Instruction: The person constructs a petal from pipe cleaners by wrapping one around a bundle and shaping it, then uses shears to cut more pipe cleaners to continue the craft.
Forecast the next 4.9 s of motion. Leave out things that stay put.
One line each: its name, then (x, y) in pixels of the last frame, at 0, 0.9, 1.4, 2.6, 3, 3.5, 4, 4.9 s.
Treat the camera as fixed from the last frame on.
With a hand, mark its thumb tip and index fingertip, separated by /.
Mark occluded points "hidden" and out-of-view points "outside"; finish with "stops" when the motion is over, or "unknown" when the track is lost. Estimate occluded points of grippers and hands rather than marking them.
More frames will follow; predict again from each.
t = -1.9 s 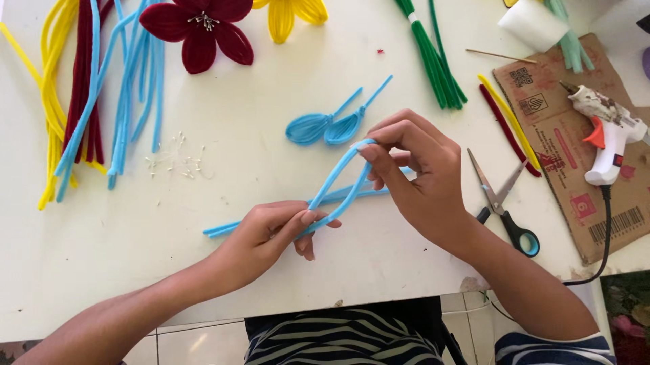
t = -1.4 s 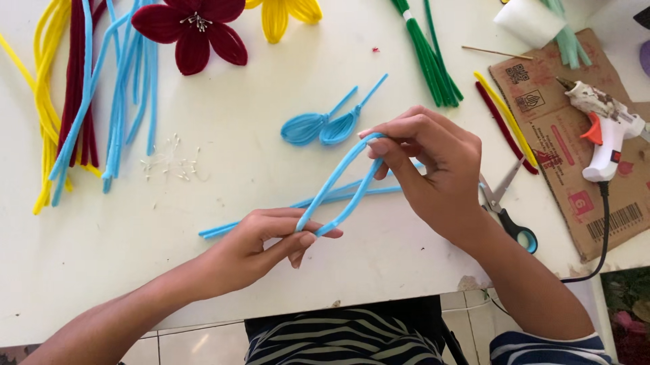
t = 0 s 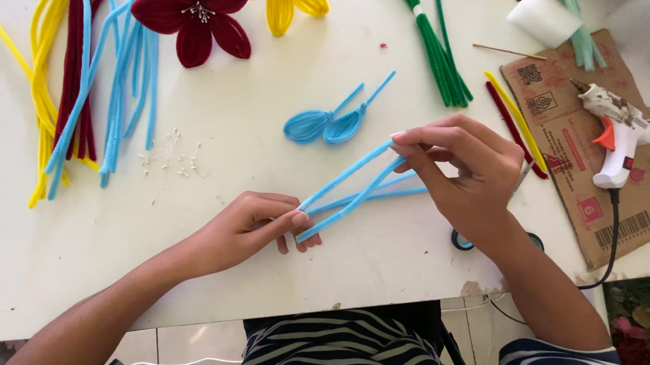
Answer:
light blue pipe cleaner: (350, 182) (317, 155) (308, 169) (311, 171) (311, 169) (304, 169) (311, 174) (314, 179)
left hand: (306, 217)/(319, 243) (256, 169)/(260, 212) (248, 169)/(249, 213) (249, 169)/(246, 217) (251, 173)/(268, 214) (227, 157)/(255, 202) (253, 181)/(249, 211) (258, 188)/(247, 216)
right hand: (398, 143)/(402, 138) (375, 168)/(374, 163) (367, 185)/(374, 183) (378, 169)/(373, 156) (377, 165)/(377, 150) (373, 168)/(373, 155) (377, 166)/(374, 155) (379, 177)/(378, 168)

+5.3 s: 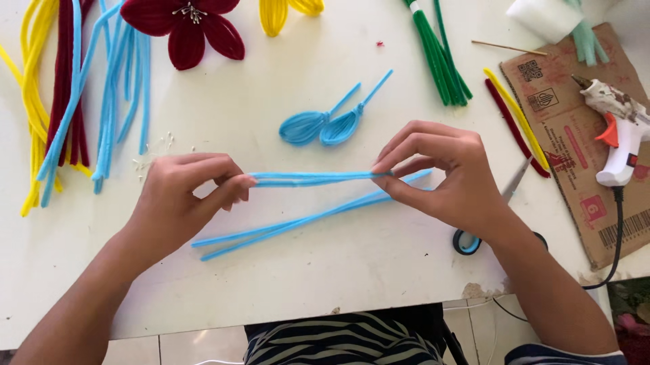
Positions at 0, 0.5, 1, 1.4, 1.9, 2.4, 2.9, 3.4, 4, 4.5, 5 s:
light blue pipe cleaner: (313, 179) (332, 181) (315, 187) (299, 176) (300, 168) (302, 167) (321, 194) (299, 175) (302, 172) (303, 185) (320, 211)
scissors with black and blue handles: (505, 200) (505, 200) (505, 200) (505, 200) (505, 200) (505, 200) (505, 200) (505, 200) (506, 215) (423, 334) (368, 323)
left hand: (252, 183)/(240, 197) (274, 214)/(259, 223) (252, 196)/(241, 222) (230, 164)/(234, 201) (234, 166)/(232, 203) (234, 167)/(247, 196) (329, 202)/(327, 206) (304, 184)/(322, 167) (299, 179)/(316, 169) (308, 191)/(335, 176) (311, 214)/(327, 206)
right hand: (374, 180)/(376, 174) (395, 151)/(394, 144) (389, 187)/(380, 172) (365, 189)/(358, 164) (370, 166)/(362, 147) (369, 172)/(360, 152) (417, 203)/(427, 159) (494, 257)/(498, 215) (495, 260)/(520, 210) (445, 354)/(392, 327) outside/(343, 302)

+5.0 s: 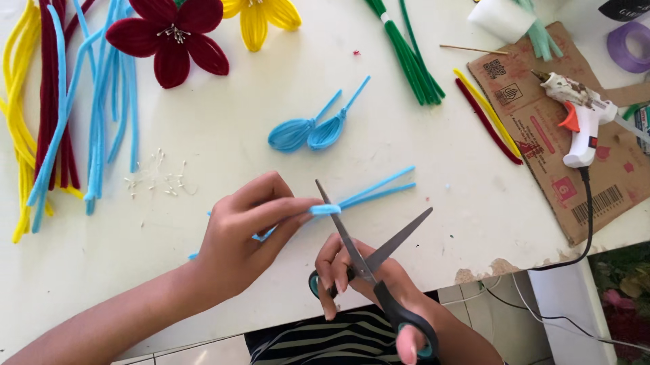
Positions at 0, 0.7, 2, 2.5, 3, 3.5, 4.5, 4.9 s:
light blue pipe cleaner: (313, 211) (312, 265) (309, 193) (265, 183) stops
light blue pipe cleaner: (355, 196) (355, 196) (355, 196) (355, 196) (319, 181) (308, 155) (316, 200) (306, 155)
scissors with black and blue handles: (368, 274) (347, 286) (431, 244) (485, 197) (466, 188) (467, 202) (456, 193) (456, 193)
left hand: (305, 213)/(319, 204) (322, 250)/(276, 253) (306, 201)/(317, 184) (323, 237)/(302, 218) (299, 197)/(295, 195) (288, 176)/(299, 168) (304, 199)/(324, 188) (298, 190)/(336, 207)
right hand: (415, 353)/(342, 292) outside/(331, 315) (382, 295)/(387, 234) (475, 239)/(494, 179) (455, 232)/(473, 177) (467, 248)/(482, 187) (329, 206)/(330, 211) (320, 144)/(321, 149)

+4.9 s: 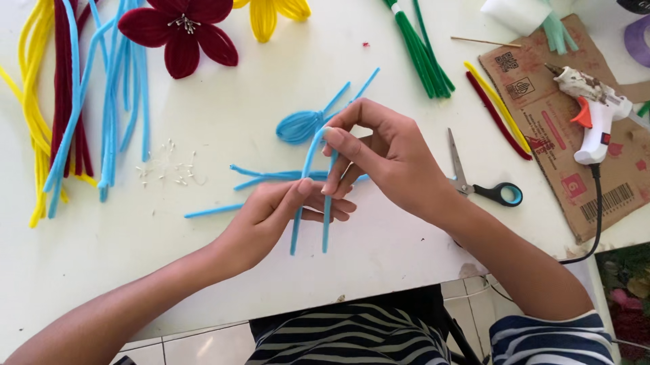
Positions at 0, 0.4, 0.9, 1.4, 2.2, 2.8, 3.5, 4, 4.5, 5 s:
light blue pipe cleaner: (317, 147) (323, 138) (308, 151) (321, 161) (324, 160) (324, 161) (315, 147) (313, 147) (306, 143) (304, 155)
scissors with black and blue handles: (463, 189) (463, 189) (463, 189) (463, 189) (463, 189) (463, 189) (463, 189) (473, 196) (518, 185) (344, 233)
left hand: (308, 181)/(345, 200) (309, 169)/(332, 193) (298, 163)/(330, 187) (308, 171)/(305, 207) (311, 184)/(316, 215) (315, 185)/(312, 219) (303, 168)/(324, 195) (302, 167)/(323, 195) (297, 165)/(320, 189) (292, 172)/(319, 183)
right hand: (330, 136)/(331, 141) (345, 113)/(335, 119) (328, 132)/(320, 122) (337, 139)/(315, 150) (337, 150)/(318, 134) (341, 146)/(324, 134) (463, 234)/(479, 190) (477, 237)/(496, 188) (505, 228)/(526, 176) (368, 311)/(325, 256)

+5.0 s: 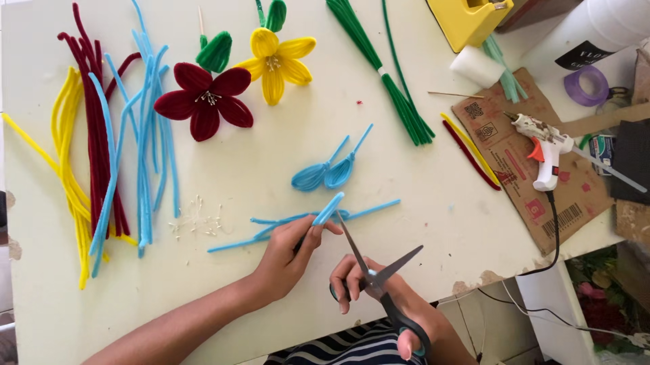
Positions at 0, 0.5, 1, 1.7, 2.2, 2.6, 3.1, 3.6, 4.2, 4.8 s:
light blue pipe cleaner: (326, 212) (343, 235) (352, 253) (352, 246) (360, 257) (354, 251) (363, 265) (347, 218) (346, 218) (340, 207)
scissors with black and blue handles: (374, 283) (379, 268) (383, 261) (385, 265) (388, 264) (389, 260) (414, 266) (455, 215) (461, 200) (450, 195)
left hand: (318, 227)/(338, 232) (333, 245)/(346, 241) (337, 261)/(343, 257) (337, 251)/(346, 256) (345, 267)/(345, 270) (337, 264)/(342, 269) (346, 273)/(345, 278) (337, 234)/(355, 235) (337, 233)/(355, 238) (331, 226)/(349, 233)
right hand: (409, 347)/(358, 299) (419, 322)/(357, 291) (394, 313)/(366, 281) (390, 322)/(383, 295) (422, 322)/(382, 287) (391, 309)/(388, 290) (454, 307)/(402, 293) (434, 249)/(444, 206) (472, 238)/(465, 197) (463, 228)/(456, 186)

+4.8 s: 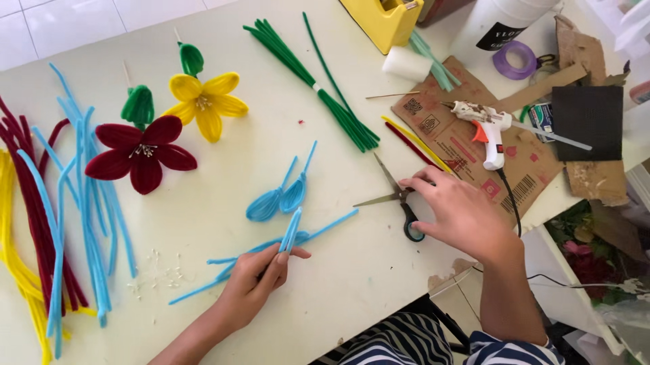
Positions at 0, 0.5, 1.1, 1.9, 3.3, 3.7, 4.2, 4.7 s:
light blue pipe cleaner: (252, 252) (252, 252) (252, 252) (252, 252) (226, 261) (210, 240) (241, 272) (243, 256)
light blue pipe cleaner: (289, 233) (291, 253) (278, 231) (277, 219) (265, 254) (265, 254) (276, 233) (273, 241)
light blue pipe cleaner: (315, 234) (315, 234) (315, 234) (315, 234) (329, 167) (335, 147) (332, 156) (332, 156)
left hand: (282, 254)/(306, 256) (284, 263)/(309, 275) (257, 246)/(261, 232) (251, 236)/(244, 223) (195, 270)/(184, 274) (183, 259)/(169, 269) (215, 285)/(199, 294) (218, 266)/(213, 265)
right hand: (418, 226)/(404, 185) (303, 242)/(287, 240) (308, 218)/(302, 218) (313, 217)/(311, 208) (408, 190)/(407, 187) (383, 191)/(393, 180) (290, 242)/(280, 225) (308, 231)/(315, 231)

